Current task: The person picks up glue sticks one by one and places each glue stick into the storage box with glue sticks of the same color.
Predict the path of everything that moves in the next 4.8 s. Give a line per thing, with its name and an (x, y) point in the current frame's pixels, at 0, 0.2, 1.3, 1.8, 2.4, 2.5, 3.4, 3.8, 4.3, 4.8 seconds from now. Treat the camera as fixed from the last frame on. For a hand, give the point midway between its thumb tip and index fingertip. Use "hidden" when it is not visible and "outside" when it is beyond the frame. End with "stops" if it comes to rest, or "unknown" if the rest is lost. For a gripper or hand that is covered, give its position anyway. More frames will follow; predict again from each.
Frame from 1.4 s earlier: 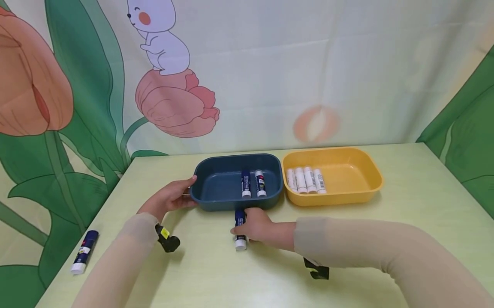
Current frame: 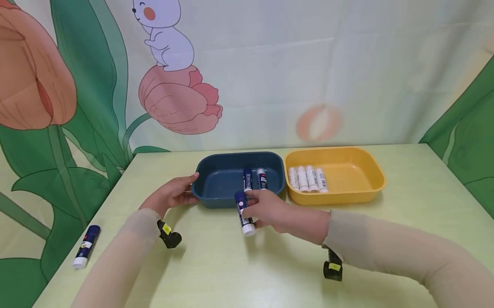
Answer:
dark blue glue stick with white end: (245, 214) (246, 201) (262, 141) (268, 161) (274, 182) (273, 183) (272, 184) (272, 184) (270, 181) (270, 181)
right hand: (238, 198) (240, 186) (253, 135) (257, 155) (257, 170) (256, 170) (257, 174) (256, 172) (261, 170) (270, 218)

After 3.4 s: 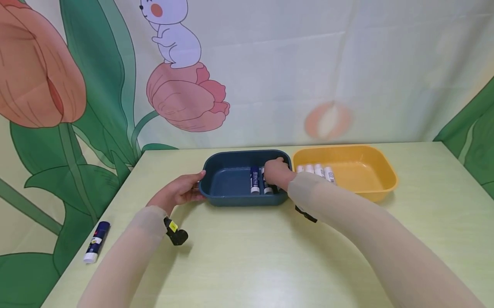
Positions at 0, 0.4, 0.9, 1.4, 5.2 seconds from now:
dark blue glue stick with white end: (97, 242) (97, 242) (97, 242) (97, 242) (192, 249)
right hand: (264, 172) (263, 170) (268, 168) (277, 217) (194, 235)

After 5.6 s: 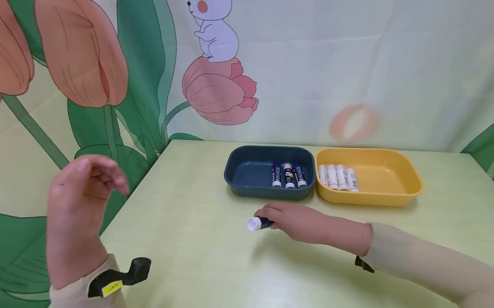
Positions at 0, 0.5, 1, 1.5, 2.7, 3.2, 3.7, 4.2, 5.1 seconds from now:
dark blue glue stick with white end: (262, 223) (301, 209) (314, 175) (303, 151) (269, 154) (269, 164) (269, 176) (270, 178) (274, 176)
left hand: (119, 165) (197, 150) (217, 149) (225, 157) (227, 161) stops
right hand: (257, 215) (286, 201) (298, 171) (290, 146) (260, 149) (259, 159) (259, 168) (260, 173) (264, 157)

